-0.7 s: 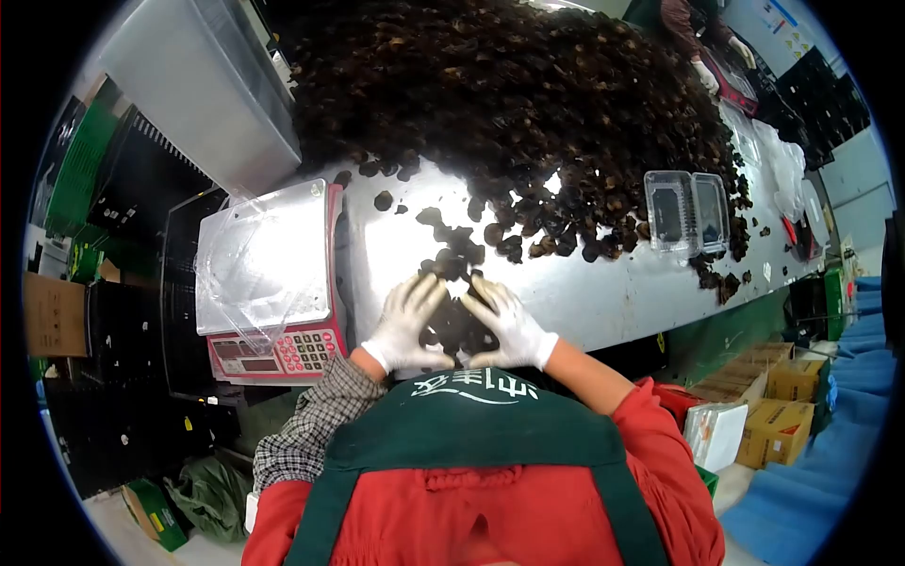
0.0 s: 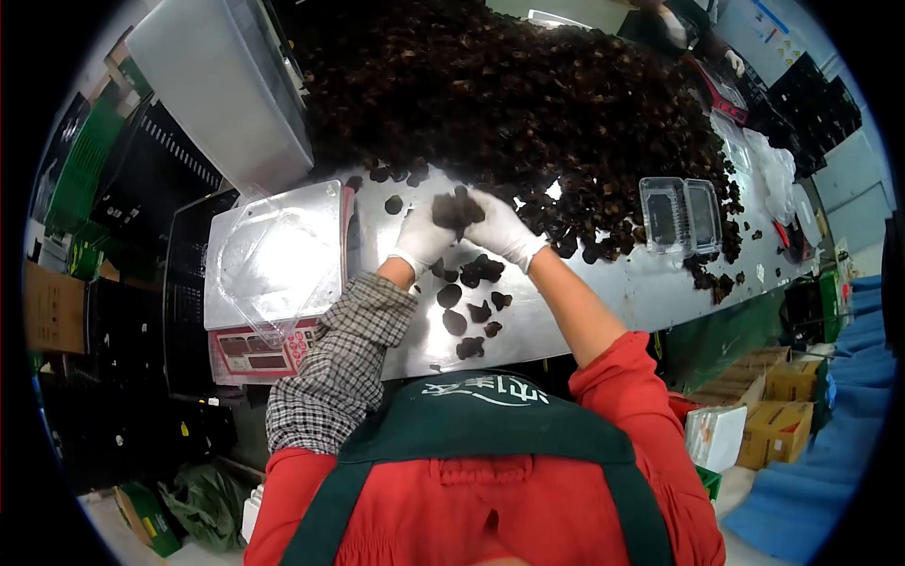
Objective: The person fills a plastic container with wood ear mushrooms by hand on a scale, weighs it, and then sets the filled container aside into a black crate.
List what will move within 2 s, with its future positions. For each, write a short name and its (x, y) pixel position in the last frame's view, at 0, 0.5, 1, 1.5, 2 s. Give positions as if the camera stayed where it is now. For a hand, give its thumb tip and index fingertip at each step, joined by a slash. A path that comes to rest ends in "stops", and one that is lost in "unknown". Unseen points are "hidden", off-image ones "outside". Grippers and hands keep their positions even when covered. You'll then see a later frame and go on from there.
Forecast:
large handful of wood ear mushrooms: (457, 211) (249, 244) (288, 272) stops
left hand: (457, 228)/(456, 212) (258, 259)/(245, 232) (224, 308)/(210, 257) (171, 312)/(163, 295) (174, 320)/(167, 305)
right hand: (461, 224)/(455, 208) (256, 263)/(246, 223) (321, 245)/(303, 192) (455, 326)/(447, 295) (352, 231)/(352, 227)

